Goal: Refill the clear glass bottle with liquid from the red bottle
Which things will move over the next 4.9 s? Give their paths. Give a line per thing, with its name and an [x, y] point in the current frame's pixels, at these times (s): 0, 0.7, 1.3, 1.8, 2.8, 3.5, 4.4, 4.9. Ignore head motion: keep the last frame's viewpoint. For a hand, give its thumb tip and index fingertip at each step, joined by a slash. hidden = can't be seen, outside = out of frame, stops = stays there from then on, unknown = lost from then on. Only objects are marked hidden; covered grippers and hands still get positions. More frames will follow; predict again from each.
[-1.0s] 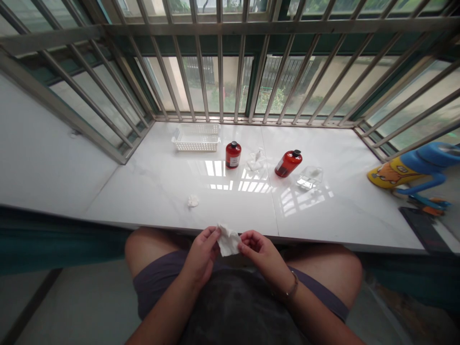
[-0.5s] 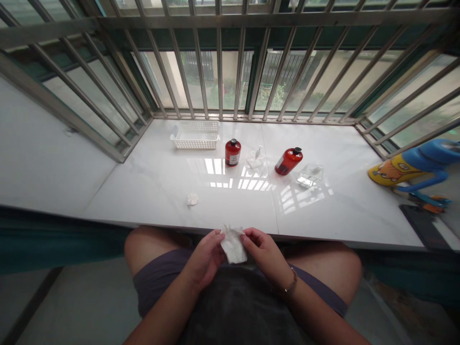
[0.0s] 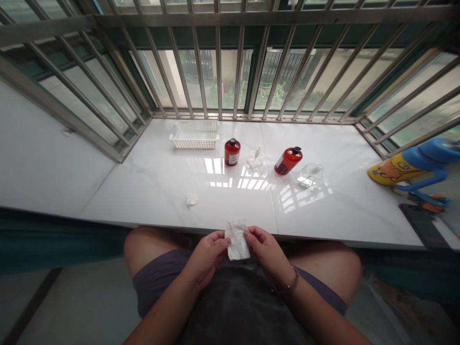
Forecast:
white tissue: [237, 241] [234, 240] [235, 242] [237, 245] [235, 244] [235, 247] [255, 203] [220, 189]
left hand: [234, 239]/[233, 235] [232, 243]/[230, 230] [231, 239]/[230, 238] [240, 249]/[236, 244] [235, 245]/[233, 237] [236, 247]/[234, 246] [151, 241]/[146, 234] [149, 240]/[146, 235]
right hand: [243, 232]/[241, 237] [239, 248]/[236, 233] [241, 238]/[242, 240] [239, 242]/[241, 242] [238, 245]/[237, 244] [238, 252]/[234, 247] [256, 202]/[256, 201] [221, 189]/[221, 190]

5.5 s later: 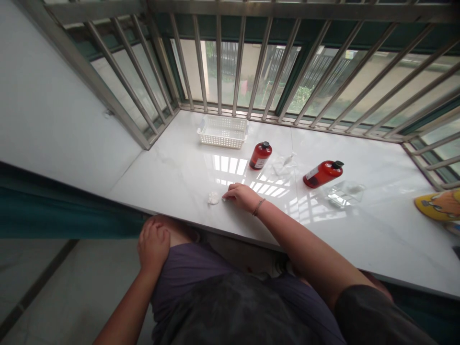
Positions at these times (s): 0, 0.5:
white tissue: [225, 198] [253, 202]
right hand: [230, 197]/[222, 200] [252, 202]/[249, 202]

